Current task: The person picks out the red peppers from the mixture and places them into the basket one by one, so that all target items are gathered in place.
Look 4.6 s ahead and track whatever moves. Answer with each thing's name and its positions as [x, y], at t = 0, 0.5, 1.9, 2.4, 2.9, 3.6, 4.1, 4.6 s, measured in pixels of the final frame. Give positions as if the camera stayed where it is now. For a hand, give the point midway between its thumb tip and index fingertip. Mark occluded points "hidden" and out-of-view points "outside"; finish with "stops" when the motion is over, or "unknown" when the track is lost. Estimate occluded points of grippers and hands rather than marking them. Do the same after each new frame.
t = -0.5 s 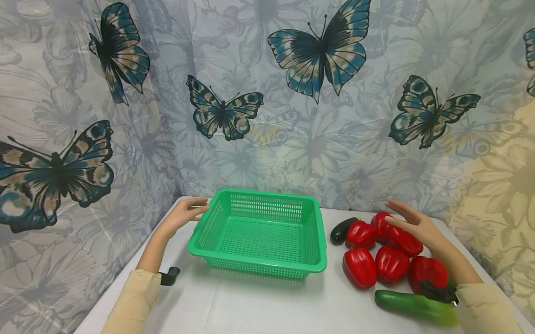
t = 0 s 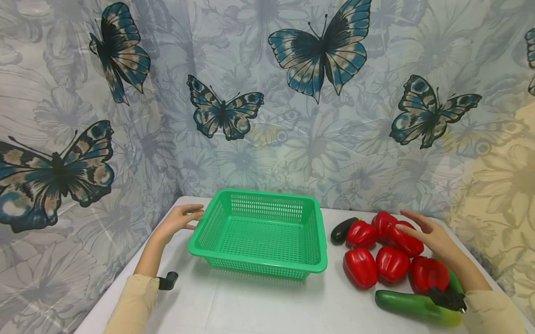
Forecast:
red bell pepper: [407, 238] [407, 238] [403, 234] [400, 227] [390, 221] [372, 211] [355, 204] [338, 200]
left hand: [209, 210] [206, 215] [205, 218] stops
right hand: [410, 218] [411, 226] [415, 226] [416, 219] [408, 212] [387, 202] [369, 196] [352, 191]

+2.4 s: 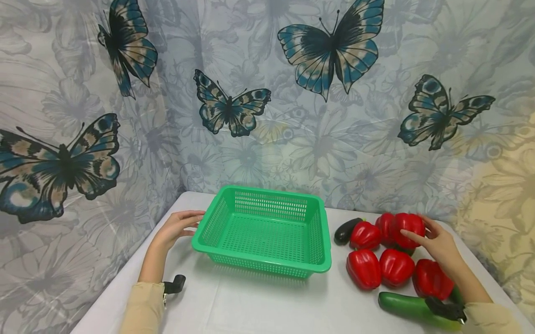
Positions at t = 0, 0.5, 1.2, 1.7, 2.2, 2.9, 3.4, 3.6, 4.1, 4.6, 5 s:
red bell pepper: [408, 230] [398, 224] [380, 213] [362, 205] [346, 201] [328, 199] [319, 199] [315, 199] [307, 202] [303, 208] [300, 212]
right hand: [423, 222] [415, 215] [393, 204] [376, 197] [358, 191] [339, 191] [329, 191] [326, 191] [316, 193] [312, 199] [308, 204]

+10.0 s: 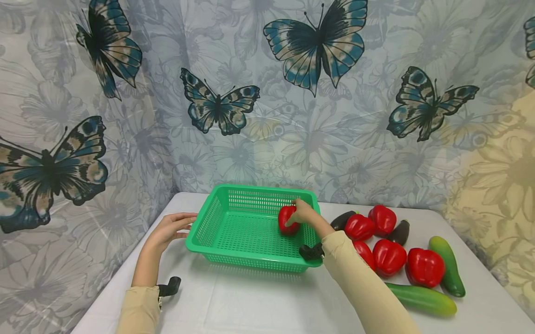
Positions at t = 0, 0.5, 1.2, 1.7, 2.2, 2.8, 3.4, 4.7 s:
right hand: [296, 214] [297, 210] [296, 201] [304, 195] [324, 197] [356, 206] [392, 219] unknown

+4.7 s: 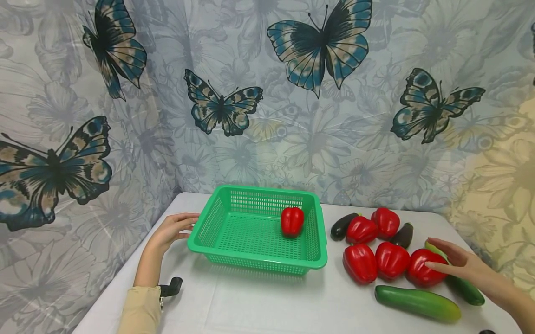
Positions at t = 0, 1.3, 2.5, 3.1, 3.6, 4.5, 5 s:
red bell pepper: [427, 268] [428, 267] [431, 248] [409, 232] [392, 226] [356, 213] [343, 207]

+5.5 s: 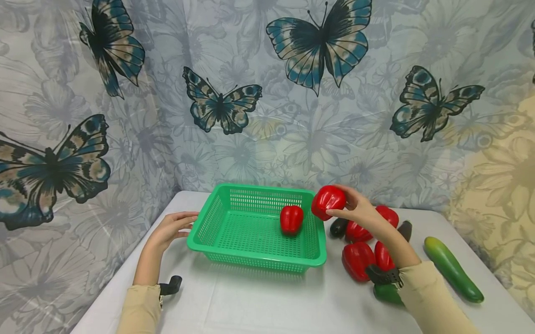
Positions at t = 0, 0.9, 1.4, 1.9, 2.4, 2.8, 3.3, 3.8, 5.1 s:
red bell pepper: [329, 202] [308, 203] [301, 209] [296, 218] [294, 228] [291, 233] [289, 237] [290, 241] [290, 244]
right hand: [340, 197] [317, 198] [309, 204] [302, 212] [299, 221] [296, 225] [294, 230] [293, 236] [293, 242]

